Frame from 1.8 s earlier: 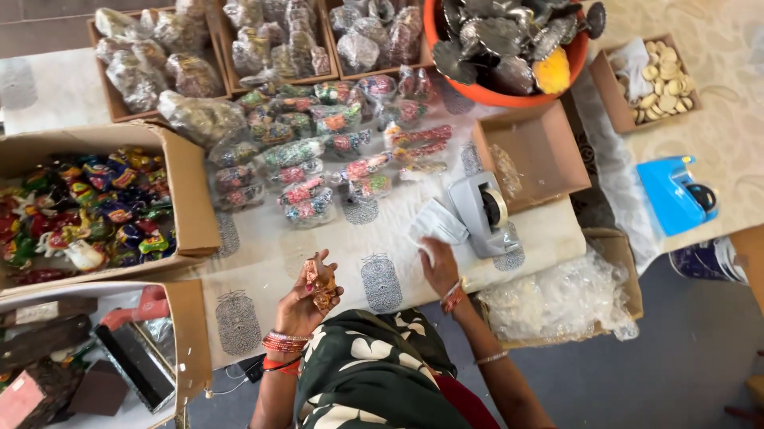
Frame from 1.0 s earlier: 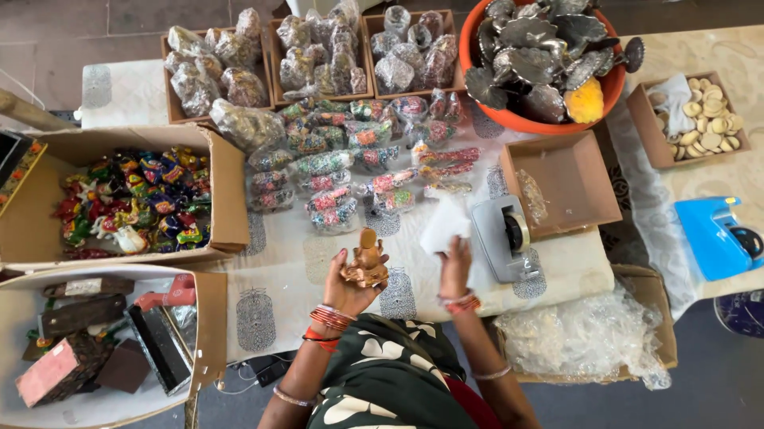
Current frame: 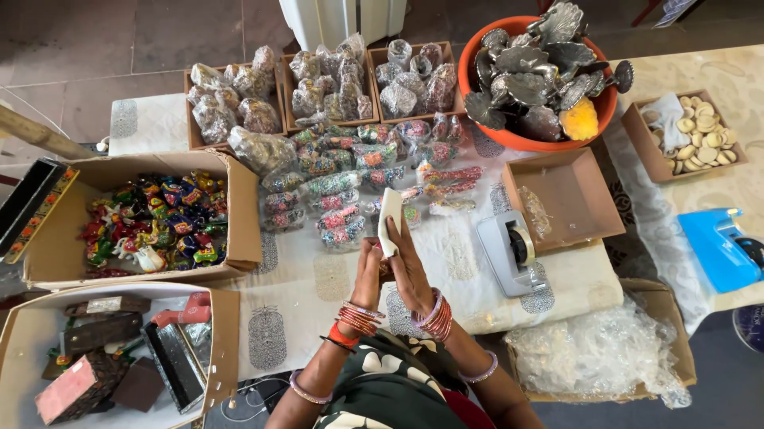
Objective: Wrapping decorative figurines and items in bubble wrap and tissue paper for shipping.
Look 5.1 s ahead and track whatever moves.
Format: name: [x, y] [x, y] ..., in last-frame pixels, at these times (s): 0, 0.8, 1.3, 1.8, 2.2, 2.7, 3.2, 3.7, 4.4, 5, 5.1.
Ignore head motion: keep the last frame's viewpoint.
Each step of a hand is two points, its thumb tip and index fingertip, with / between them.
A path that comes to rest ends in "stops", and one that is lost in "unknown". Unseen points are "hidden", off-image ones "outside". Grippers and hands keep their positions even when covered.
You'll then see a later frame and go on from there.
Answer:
brown carved figurine: [383, 262] [363, 245] [363, 244] [372, 256] [374, 254] [377, 250] hidden hidden [365, 243] stops
white folded cloth: [389, 220] [376, 250] [373, 249] [379, 257] [383, 256] [385, 253] [380, 245] [380, 237] [372, 277] [367, 255] [384, 225]
left hand: [376, 248]/[384, 238] [345, 243]/[367, 240] [346, 243]/[369, 242] [358, 250]/[376, 251] [375, 256]/[385, 258] [371, 248]/[377, 246] [362, 248]/[375, 245] [376, 252]/[378, 244] [347, 239]/[368, 235] [346, 241]/[369, 239] [363, 246]/[382, 246]
right hand: [395, 255]/[393, 222] [381, 291]/[376, 256] [380, 290]/[375, 255] [387, 293]/[382, 260] [396, 289]/[388, 259] [384, 286]/[387, 259] [390, 285]/[382, 251] [386, 278]/[388, 230] [374, 315]/[379, 264] [373, 303]/[373, 251] [383, 268]/[386, 220]

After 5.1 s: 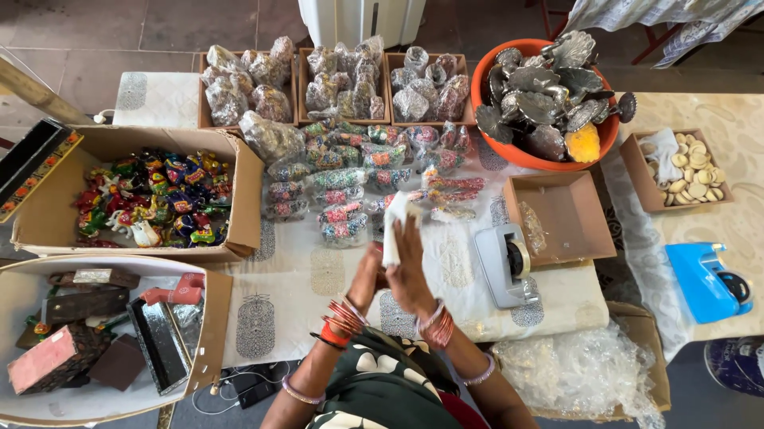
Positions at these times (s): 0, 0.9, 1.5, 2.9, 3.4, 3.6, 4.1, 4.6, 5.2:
brown carved figurine: [366, 242] [358, 246] [359, 239] hidden hidden [366, 247] [359, 243] [355, 233] [351, 225]
white folded cloth: [395, 224] [371, 275] [371, 265] [377, 263] [384, 253] [369, 274] [371, 264] [367, 248] [362, 238]
left hand: [370, 244]/[387, 246] [341, 240]/[357, 239] [341, 240]/[365, 239] [343, 243]/[375, 244] [350, 245]/[375, 242] [334, 234]/[375, 236] [328, 231]/[367, 236] [336, 230]/[356, 229] [338, 225]/[348, 218]
right hand: [392, 266]/[396, 220] [371, 319]/[374, 268] [368, 311]/[371, 261] [365, 306]/[373, 259] [367, 298]/[372, 249] [369, 316]/[371, 271] [367, 312]/[369, 267] [366, 297]/[368, 248] [366, 272]/[363, 232]

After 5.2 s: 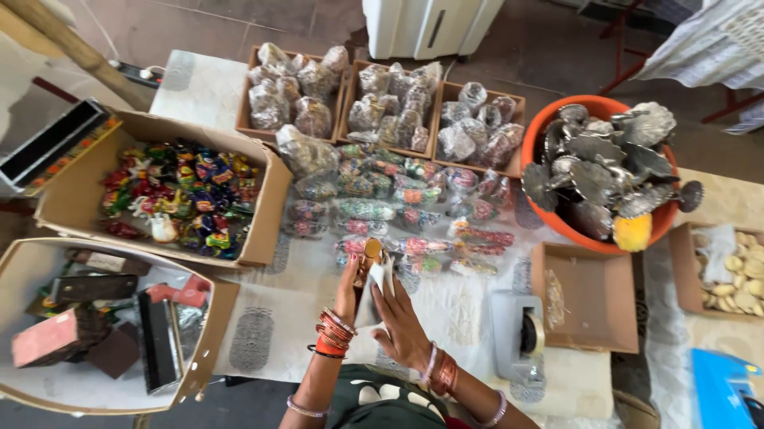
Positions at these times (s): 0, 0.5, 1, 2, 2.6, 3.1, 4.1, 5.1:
brown carved figurine: [368, 261] hidden hidden [379, 283] [380, 296] stops
white folded cloth: [375, 290] [386, 280] [390, 294] [390, 305] [400, 304] [391, 304] [393, 315] [396, 313]
left hand: [354, 260]/[366, 252] [372, 258]/[389, 260] [372, 278]/[398, 278] [382, 293]/[378, 286] [384, 300]/[379, 290] [381, 296]/[372, 287] [383, 295]/[374, 287] [387, 304]/[372, 281]
right hand: [372, 330]/[377, 281] [383, 322]/[392, 271] [381, 336]/[401, 285] [396, 322]/[413, 288] [398, 317]/[402, 288] [395, 313]/[399, 284] [400, 327]/[404, 294] [408, 325]/[408, 297]

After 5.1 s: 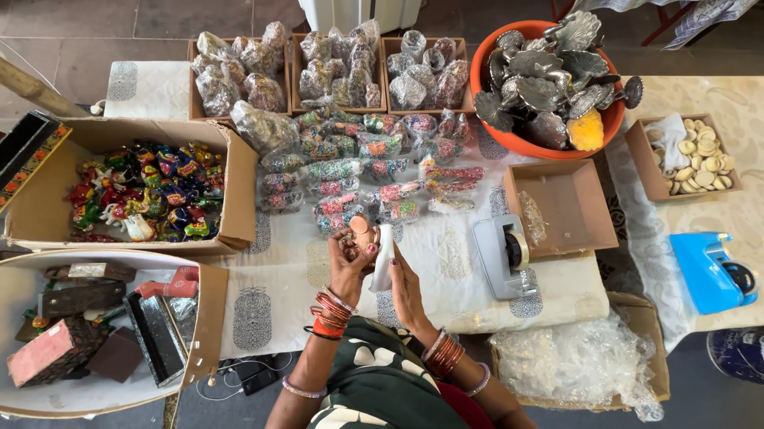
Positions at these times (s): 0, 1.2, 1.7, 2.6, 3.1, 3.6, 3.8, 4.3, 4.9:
brown carved figurine: [361, 240] [385, 267] [381, 269] [360, 255] [361, 256] [361, 254] [372, 257] [370, 249] [380, 249]
white folded cloth: [383, 256] [386, 227] [383, 236] [373, 278] [375, 271] [368, 267] [384, 256] [381, 243] [387, 242]
left hand: [373, 247]/[355, 231] [382, 253]/[379, 231] [374, 251]/[378, 235] [356, 256]/[373, 238] [353, 249]/[370, 246] [361, 243]/[372, 237] [365, 261]/[384, 241] [373, 252]/[370, 221] [381, 254]/[380, 224]
right hand: [396, 263]/[392, 241] [398, 241]/[387, 228] [390, 242]/[385, 221] [381, 281]/[379, 249] [382, 281]/[377, 253] [379, 278]/[374, 248] [391, 256]/[389, 227] [385, 248]/[382, 224] [394, 240]/[387, 223]

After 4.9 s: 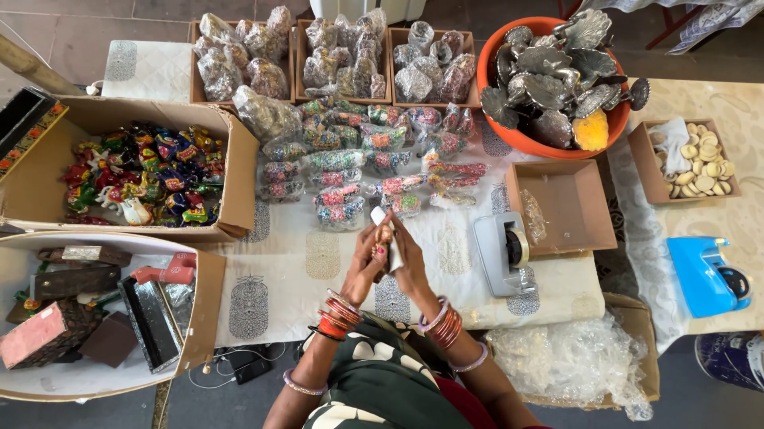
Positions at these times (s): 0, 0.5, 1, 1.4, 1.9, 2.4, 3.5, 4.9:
brown carved figurine: [382, 244] [369, 238] [364, 239] [376, 246] [378, 244] [375, 244] hidden [362, 243]
white folded cloth: [389, 237] [379, 263] [375, 251] [384, 230] [387, 231] [383, 235] [365, 239] [379, 262]
left hand: [383, 249]/[383, 219] [374, 244]/[369, 217] [355, 232]/[363, 206] [367, 236]/[371, 217] [370, 243]/[374, 221] [369, 241]/[371, 216] [351, 231]/[372, 221] [329, 222]/[379, 220]
right hand: [397, 235]/[389, 218] [386, 266]/[386, 239] [385, 263]/[387, 234] [396, 235]/[393, 211] [393, 232]/[385, 217] [390, 239]/[383, 223] [366, 275]/[363, 234] [386, 302]/[376, 276]

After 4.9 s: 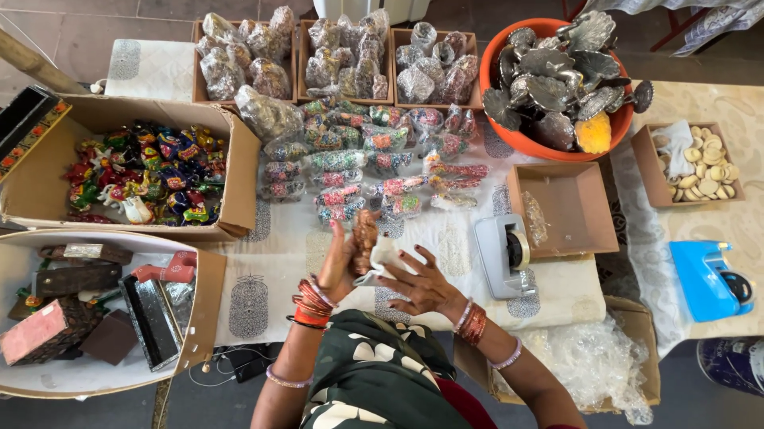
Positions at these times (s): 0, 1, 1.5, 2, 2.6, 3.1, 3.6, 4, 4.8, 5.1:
brown carved figurine: [363, 242] [341, 225] [342, 225] [350, 225] [355, 226] [358, 229] [359, 234] [365, 234] [358, 249] [364, 246]
white folded cloth: [380, 261] [371, 237] [368, 241] [380, 232] [381, 235] [388, 234] [387, 213] [393, 216] [384, 244] [389, 227]
left hand: [330, 221]/[380, 219] [350, 230]/[331, 204] [354, 233]/[335, 206] [359, 235]/[344, 204] [362, 238]/[353, 209] [366, 238]/[358, 210] [361, 238]/[351, 213] [368, 242]/[358, 212] [355, 238]/[361, 219] [368, 243]/[367, 231]
right hand: [386, 301]/[376, 275] [367, 276]/[377, 238] [360, 278]/[374, 236] [371, 269]/[379, 224] [372, 269]/[387, 227] [383, 266]/[384, 227] [380, 252]/[394, 207] [385, 252]/[392, 206] [380, 288]/[385, 247] [376, 265]/[385, 229]

